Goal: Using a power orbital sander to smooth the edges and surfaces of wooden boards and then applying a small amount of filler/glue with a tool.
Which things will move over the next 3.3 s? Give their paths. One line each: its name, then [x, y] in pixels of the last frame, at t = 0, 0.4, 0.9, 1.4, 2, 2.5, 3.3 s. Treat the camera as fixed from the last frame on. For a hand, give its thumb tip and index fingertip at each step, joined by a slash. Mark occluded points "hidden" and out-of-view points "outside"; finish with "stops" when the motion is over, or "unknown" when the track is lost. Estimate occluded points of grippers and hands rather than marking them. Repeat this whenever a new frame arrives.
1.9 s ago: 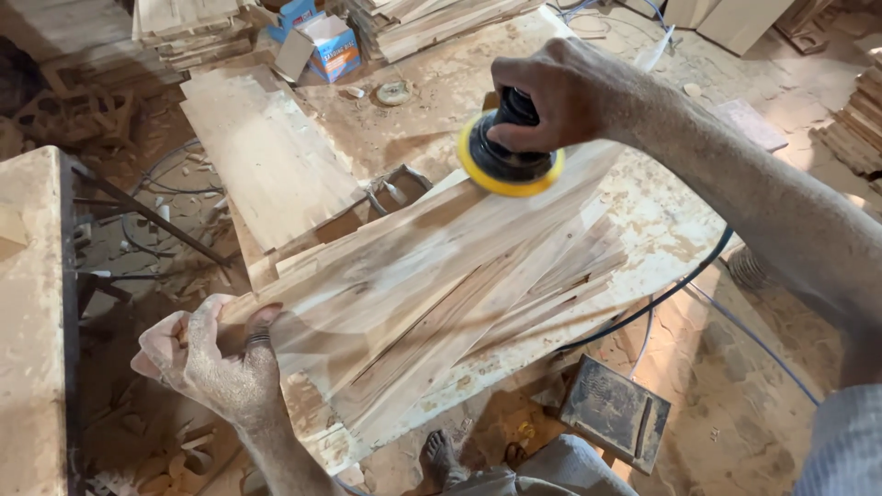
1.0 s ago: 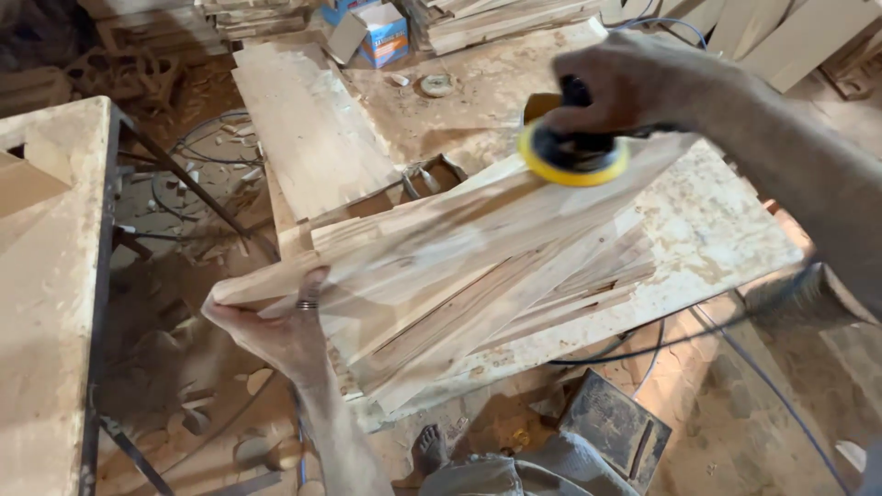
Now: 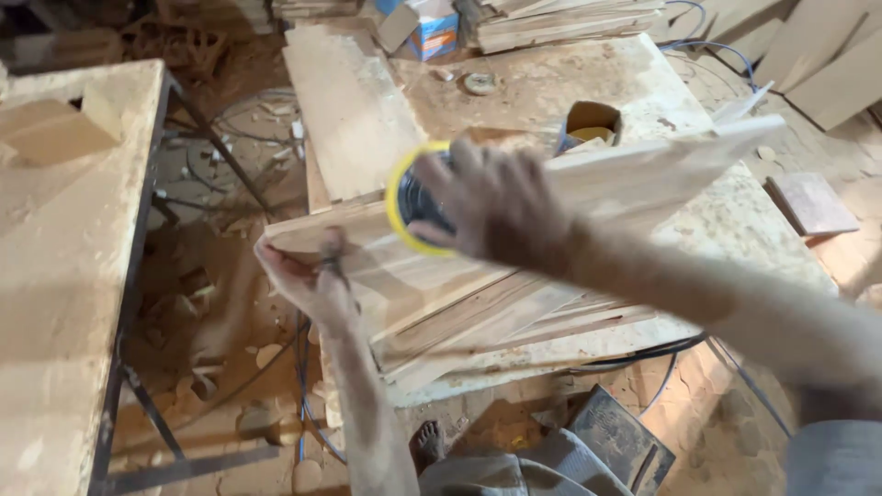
black and yellow orbital sander: [438, 197] [561, 166] [585, 141] [329, 224] [312, 248] [313, 240] [256, 203]
wooden board with a dark knot: [510, 241] [507, 235] [521, 241] [528, 251] [527, 242] [513, 239] [505, 209]
left hand: [334, 233]/[284, 231] [314, 235]/[289, 227] [323, 238]/[288, 229] [337, 252]/[306, 233] [332, 260]/[303, 245] [325, 261]/[291, 245] [288, 262]/[304, 233]
right hand: [414, 220]/[431, 159] [544, 177]/[589, 144] [567, 135]/[615, 78] [302, 220]/[309, 150] [280, 246]/[253, 195] [274, 239]/[269, 185] [248, 255]/[234, 189]

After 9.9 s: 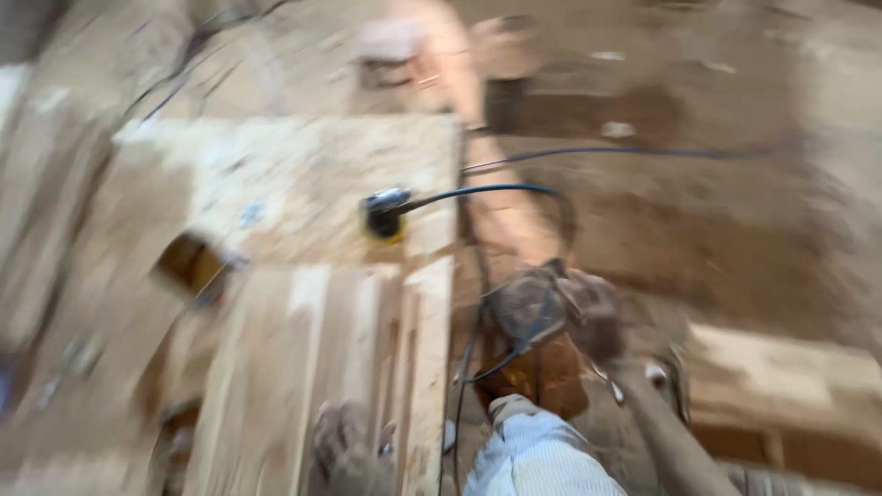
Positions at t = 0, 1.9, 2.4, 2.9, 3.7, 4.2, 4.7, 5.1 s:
black and yellow orbital sander: [386, 214] [351, 295] [345, 294] [328, 292] [384, 368] [397, 374] [388, 381] [391, 372]
worn brown sanding disc: hidden hidden hidden hidden [396, 343] [409, 351] [394, 357] [370, 366]
right hand: [529, 313]/[526, 296] [369, 295]/[336, 235] [357, 288]/[326, 225] [344, 284]/[314, 220] [412, 289]/[398, 290] [429, 304]/[415, 316] [422, 317]/[409, 337] [403, 325]/[392, 350]

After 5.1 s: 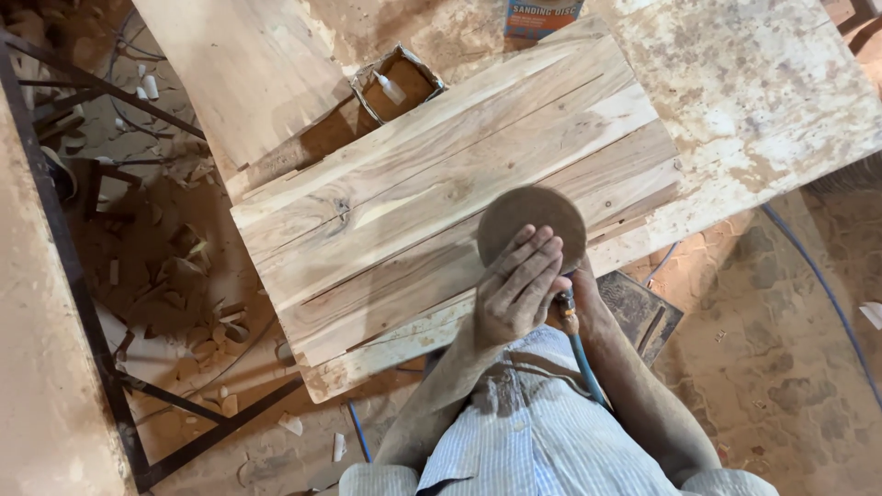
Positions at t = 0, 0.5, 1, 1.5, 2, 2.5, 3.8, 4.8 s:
black and yellow orbital sander: [540, 258] [528, 244] [493, 270] [513, 232] [516, 145] [508, 151] stops
worn brown sanding disc: [531, 234] [504, 201] [424, 220] [171, 281] hidden hidden hidden hidden
open blue and orange sanding disc box: [542, 17] [542, 17] [542, 17] [542, 17] [542, 17] [542, 17] outside outside
left hand: [569, 282]/[562, 253] [487, 221]/[497, 227] [379, 199]/[391, 202] [193, 297]/[159, 296] [303, 269]/[275, 263] [341, 268]/[303, 266] [350, 263]/[313, 262] [617, 241]/[555, 134]
right hand: [569, 233]/[537, 238] [559, 210]/[519, 217] [509, 258]/[496, 249] [524, 219]/[545, 168] [529, 124]/[566, 88] [555, 17]/[551, 5] outside [607, 198]/[592, 184]

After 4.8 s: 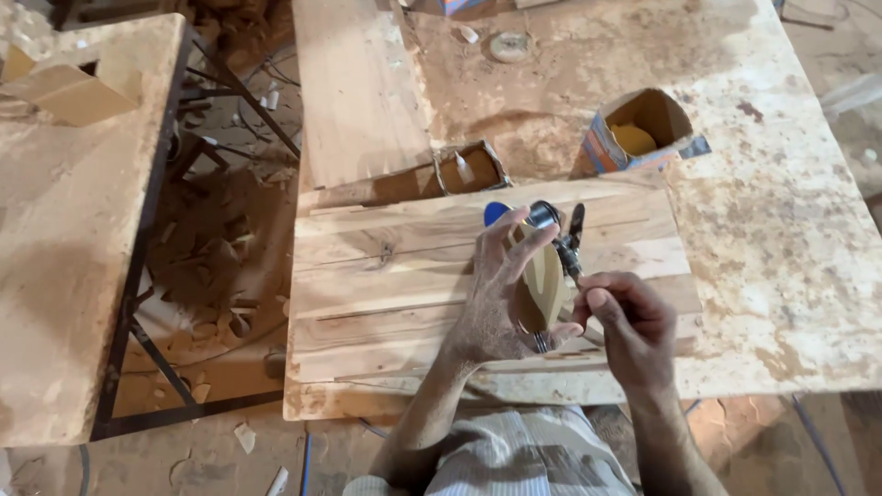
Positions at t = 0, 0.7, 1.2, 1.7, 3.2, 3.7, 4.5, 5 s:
black and yellow orbital sander: [535, 226] [535, 226] [535, 226] [535, 226] [547, 196] [468, 333] [347, 410] [350, 408]
pale yellow P80 sanding disc: [539, 282] [553, 296] [549, 296] [352, 297] outside [273, 420] [326, 393] [330, 392]
white backing paper: hidden hidden [575, 280] [590, 332] hidden hidden hidden hidden
left hand: [581, 335]/[551, 225] [595, 367]/[576, 251] [547, 295]/[553, 286] [294, 310]/[302, 318] outside [218, 430]/[269, 364] [247, 418]/[315, 344] [249, 412]/[314, 350]
right hand: [589, 298]/[582, 282] [586, 318]/[578, 307] [571, 305]/[607, 272] [608, 330]/[627, 300] [568, 213]/[575, 236] [487, 394]/[497, 392] [386, 480]/[410, 442] [384, 479]/[408, 433]

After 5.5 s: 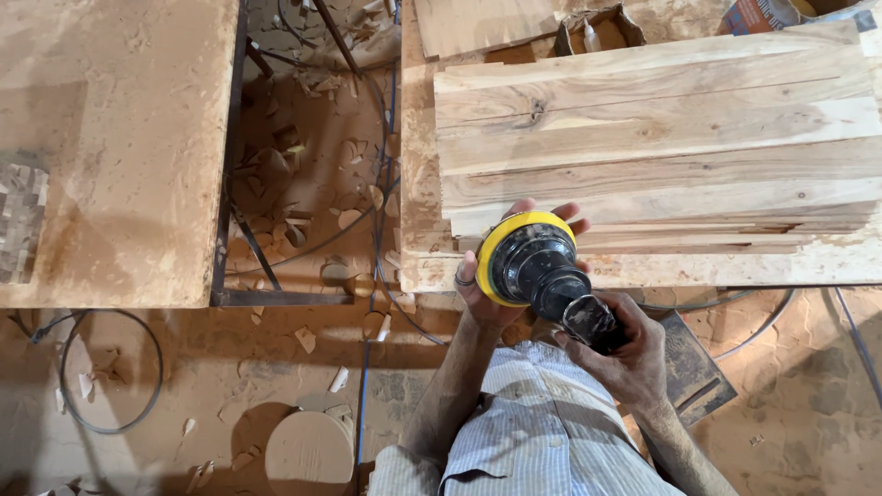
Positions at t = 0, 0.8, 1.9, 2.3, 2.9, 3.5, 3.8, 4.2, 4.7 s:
black and yellow orbital sander: [540, 270] [542, 258] [773, 157] [797, 65] [778, 79] [788, 84] [724, 72] [625, 59] [508, 60]
left hand: [461, 256]/[528, 201] [454, 237]/[537, 189] [449, 110]/[398, 95] [450, 108]/[402, 90] [470, 121]/[408, 99] [487, 115]/[423, 88] [487, 113]/[424, 87] [488, 108]/[423, 90] [455, 138]/[445, 141]
right hand: [561, 341]/[579, 301] [559, 322]/[581, 292] [757, 156]/[778, 141] [792, 44]/[800, 42] [774, 64]/[781, 62] [793, 53]/[799, 54] [724, 43]/[732, 46] [617, 40]/[625, 37] [497, 49]/[504, 40]

